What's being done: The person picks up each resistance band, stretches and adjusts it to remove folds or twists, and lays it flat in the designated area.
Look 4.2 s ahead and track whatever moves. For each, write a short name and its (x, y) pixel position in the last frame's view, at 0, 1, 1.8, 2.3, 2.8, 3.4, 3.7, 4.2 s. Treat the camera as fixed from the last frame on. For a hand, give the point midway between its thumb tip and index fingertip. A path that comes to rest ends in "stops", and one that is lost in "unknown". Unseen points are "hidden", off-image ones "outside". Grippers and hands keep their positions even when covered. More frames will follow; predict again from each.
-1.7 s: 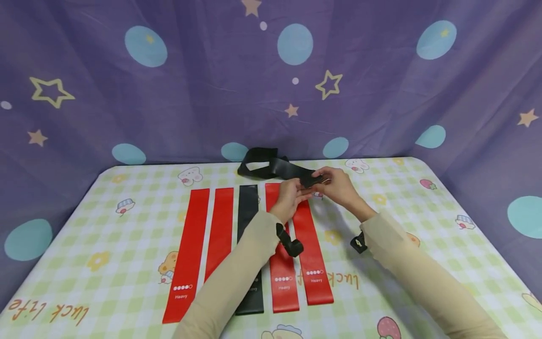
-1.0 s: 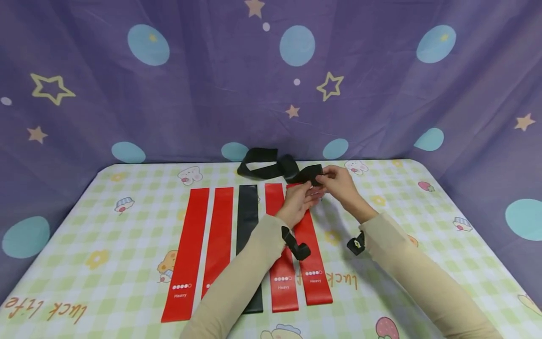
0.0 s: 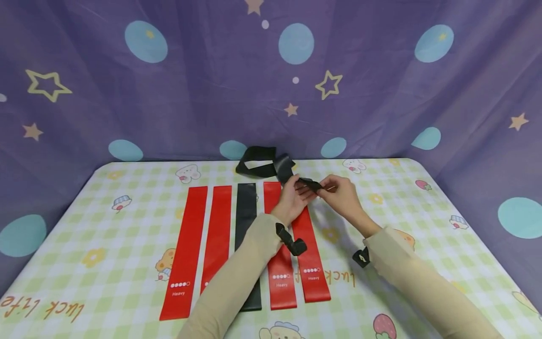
black resistance band: (288, 173) (296, 178) (313, 189) (322, 200) (318, 218) (317, 215) (319, 214) (320, 207)
left hand: (296, 178) (296, 181) (294, 173) (294, 169) (287, 165) (274, 164) (268, 164) (260, 169)
right hand: (313, 190) (321, 196) (334, 224) (338, 241) (335, 264) (344, 258) (350, 251) (365, 235)

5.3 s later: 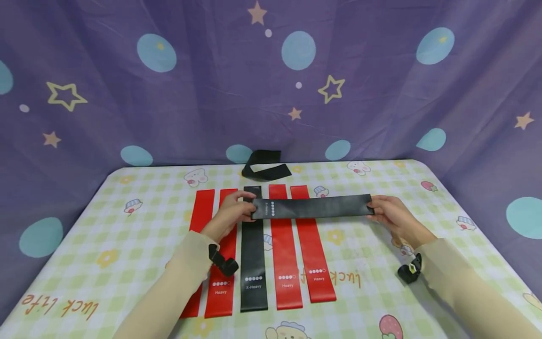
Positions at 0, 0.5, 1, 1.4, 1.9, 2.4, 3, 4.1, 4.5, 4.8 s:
black resistance band: (313, 207) (310, 210) (315, 215) (322, 218) (332, 224) (339, 231) (342, 236) (337, 239) stops
left hand: (249, 201) (256, 220) (274, 242) (298, 263) (337, 281) (353, 286) (354, 285) (342, 280) (342, 284) (347, 293)
right hand: (360, 202) (353, 186) (344, 175) (334, 171) (321, 167) (320, 173) (320, 179) (316, 181) stops

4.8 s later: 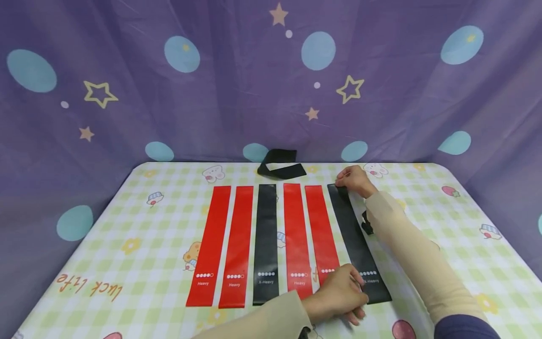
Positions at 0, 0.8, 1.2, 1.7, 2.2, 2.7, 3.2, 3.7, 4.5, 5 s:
black resistance band: (263, 166) (263, 166) (263, 166) (263, 166) (263, 166) (263, 166) (258, 168) (259, 169) (271, 166) (274, 167)
left hand: (361, 293) (362, 312) (359, 311) (350, 300) (318, 244) (290, 210) (279, 194) (272, 185) (265, 166) (265, 162)
right hand: (331, 181) (332, 181) (329, 182) (321, 177) (304, 170) (301, 172) (291, 172) (281, 164) (269, 161) (268, 160)

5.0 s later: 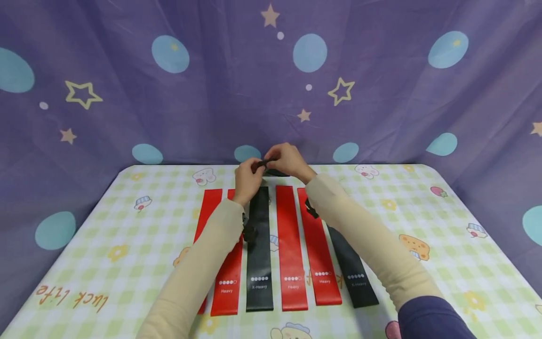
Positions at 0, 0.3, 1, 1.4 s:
right hand: (260, 162) (259, 155) (269, 127) (278, 106)

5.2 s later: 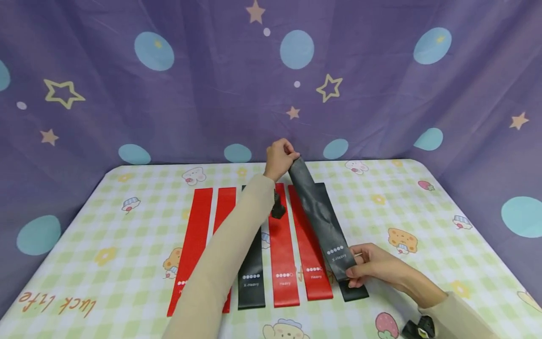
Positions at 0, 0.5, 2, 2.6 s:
black resistance band: (321, 216) (340, 229) (359, 242) (358, 239)
left hand: (290, 153) (316, 165) (330, 183) (328, 179)
right hand: (337, 270) (354, 284) (378, 292) (379, 291)

